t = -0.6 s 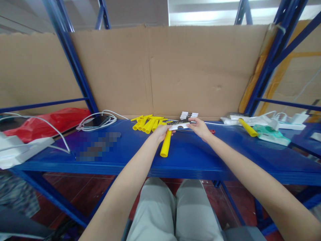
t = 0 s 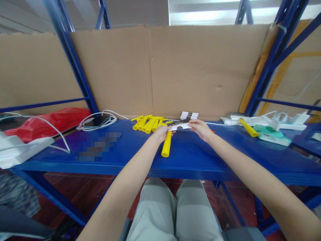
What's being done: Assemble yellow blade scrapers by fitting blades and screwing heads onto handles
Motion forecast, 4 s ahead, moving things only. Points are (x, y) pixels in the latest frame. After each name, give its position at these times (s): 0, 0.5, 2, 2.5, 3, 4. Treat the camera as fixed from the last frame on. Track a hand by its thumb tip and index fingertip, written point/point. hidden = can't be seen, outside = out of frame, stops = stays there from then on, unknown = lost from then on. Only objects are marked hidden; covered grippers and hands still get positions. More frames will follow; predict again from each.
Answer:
black and white card sleeve: (179, 125) (179, 126) (192, 117) (192, 117) (193, 117) (195, 115)
left hand: (172, 127)/(172, 124) (171, 127)/(171, 124) (172, 128)/(168, 125) (173, 132)/(166, 127) (173, 133)/(166, 127) (151, 119)/(151, 116)
right hand: (187, 125)/(190, 122) (188, 123)/(188, 122) (199, 119)/(201, 118) (200, 118)/(202, 118) (200, 118)/(203, 118) (202, 116)/(206, 117)

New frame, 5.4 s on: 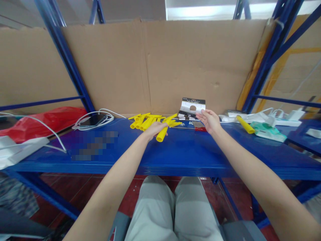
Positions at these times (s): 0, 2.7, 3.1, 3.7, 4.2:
assembled yellow scraper: (164, 131) (176, 133) (178, 132) (185, 138) (185, 138)
black and white card sleeve: (193, 107) (169, 125) (171, 122) (173, 120) (174, 120)
left hand: (168, 126)/(168, 130) (162, 120)/(164, 120) (159, 119)/(161, 119) (164, 122)/(164, 123) (165, 119)/(166, 120)
right hand: (199, 109)/(204, 111) (171, 125)/(175, 121) (173, 124)/(174, 121) (175, 124)/(176, 121) (177, 123)/(178, 121)

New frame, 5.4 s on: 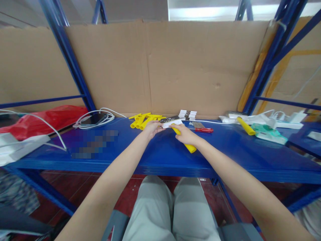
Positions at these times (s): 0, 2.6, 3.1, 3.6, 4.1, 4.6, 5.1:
assembled yellow scraper: (184, 139) (241, 127) (241, 126) (240, 126) stops
black and white card sleeve: (172, 122) (238, 114) stops
left hand: (164, 125)/(161, 118) (172, 126)/(172, 127) (165, 121)/(166, 122) (157, 127)/(155, 123) (151, 123)/(150, 118) (142, 121)/(141, 118) (134, 121)/(132, 116)
right hand: (177, 136)/(168, 126) (235, 120)/(233, 118) unknown

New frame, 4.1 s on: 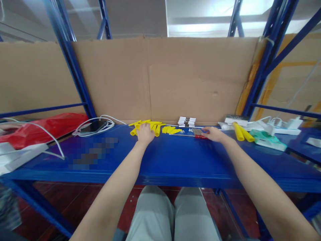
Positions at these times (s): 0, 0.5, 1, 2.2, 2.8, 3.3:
yellow scraper handle: (134, 124) (134, 124) (136, 125) (180, 123) (179, 128) (175, 132)
left hand: (151, 131)/(150, 125) (142, 128)/(141, 125) (134, 129)/(132, 123) (168, 127)/(164, 126) (171, 136)/(171, 128) (169, 137)/(172, 130)
right hand: (202, 134)/(200, 130) (201, 135)/(199, 130) (200, 135)/(198, 132) (193, 120)/(197, 112) (189, 128)/(187, 122) (182, 137)/(177, 129)

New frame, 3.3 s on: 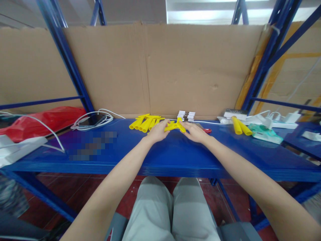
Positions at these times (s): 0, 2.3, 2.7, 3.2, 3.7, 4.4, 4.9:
yellow scraper handle: (174, 126) (161, 136) stops
metal scraper blade: hidden (199, 125) (200, 125) (197, 115) (181, 131) (180, 133) (179, 134)
left hand: (168, 131)/(171, 124) (164, 137)/(171, 133) (165, 137)/(171, 133) (165, 137)/(171, 133) (165, 136)/(171, 133) (166, 137)/(172, 133) (167, 136)/(175, 132)
right hand: (181, 130)/(176, 123) (199, 128)/(203, 126) (200, 128)/(204, 126) (197, 118)/(198, 120) (180, 133)/(184, 134) (180, 136)/(184, 135) (179, 136)/(182, 136)

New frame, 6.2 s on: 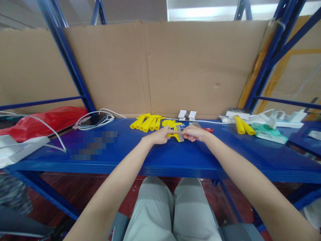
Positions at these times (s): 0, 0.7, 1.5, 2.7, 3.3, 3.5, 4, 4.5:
yellow scraper handle: (163, 137) (166, 138) (163, 136) (156, 137) stops
metal scraper blade: (180, 133) (184, 135) (181, 131) (173, 133) (173, 135) stops
small yellow clamp plate: hidden hidden hidden (177, 124) (177, 124) (175, 124) (175, 114) (179, 131)
left hand: (170, 137)/(178, 133) (174, 139)/(183, 135) (172, 135)/(180, 132) (165, 136)/(173, 136) (166, 137)/(175, 136) stops
right hand: (181, 135)/(184, 134) (180, 130)/(185, 130) (178, 133)/(182, 133) (180, 132)/(182, 132) (178, 125)/(175, 123) (177, 126)/(175, 125) (178, 115)/(177, 117) (180, 131)/(177, 128)

